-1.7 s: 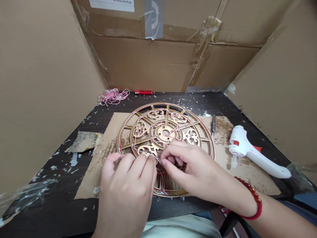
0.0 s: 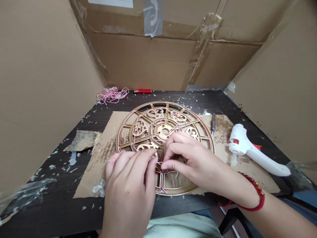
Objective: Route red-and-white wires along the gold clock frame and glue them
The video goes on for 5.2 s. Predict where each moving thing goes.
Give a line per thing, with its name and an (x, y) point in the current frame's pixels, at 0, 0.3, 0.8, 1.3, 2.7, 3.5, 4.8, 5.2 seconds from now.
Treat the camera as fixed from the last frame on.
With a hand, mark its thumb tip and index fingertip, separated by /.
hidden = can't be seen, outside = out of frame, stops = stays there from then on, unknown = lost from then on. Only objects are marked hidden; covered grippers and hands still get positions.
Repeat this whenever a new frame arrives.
red-and-white wire strand: (159, 164) (162, 151) (169, 148) (164, 143) (163, 156) (170, 153) (163, 145) (162, 146)
left hand: (154, 162)/(156, 154) (154, 159)/(159, 150) (170, 158)/(173, 154) (156, 151)/(156, 160) (156, 152)/(155, 156) (163, 159)/(169, 158) (159, 150)/(160, 156) (162, 149)/(159, 154)
right hand: (162, 162)/(167, 166) (171, 147)/(170, 152) (177, 142)/(174, 145) (176, 135)/(172, 137) (169, 149)/(168, 152) (167, 152)/(157, 153) (169, 142)/(166, 145) (164, 144)/(165, 142)

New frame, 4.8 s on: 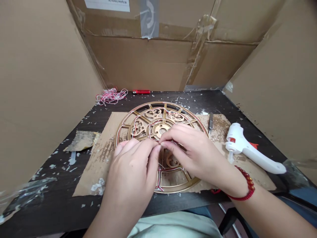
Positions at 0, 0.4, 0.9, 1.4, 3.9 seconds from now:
left hand: (156, 148)/(157, 155) (158, 148)/(156, 153) (152, 151)/(155, 157) (148, 151)/(153, 157) (145, 151)/(151, 159)

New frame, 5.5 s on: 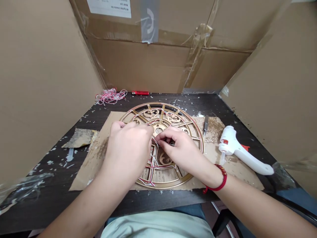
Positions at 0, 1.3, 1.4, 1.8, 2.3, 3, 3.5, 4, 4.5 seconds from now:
red-and-white wire strand: (154, 141) (158, 143) (158, 144) (156, 143) (159, 133) (161, 121) (159, 119) (160, 120) (159, 126)
left hand: (147, 136)/(146, 142) (153, 136)/(152, 140) (153, 136)/(152, 141) (152, 136)/(152, 139) (151, 141)/(153, 139) (150, 147)/(151, 145) (148, 146)/(156, 137) (156, 149)/(160, 136) (155, 148)/(159, 133)

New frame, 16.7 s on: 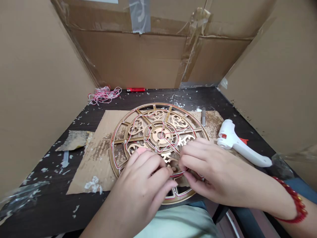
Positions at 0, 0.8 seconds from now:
left hand: (171, 180)/(170, 181) (164, 179)/(170, 179)
right hand: (185, 169)/(188, 176) (182, 181)/(175, 183)

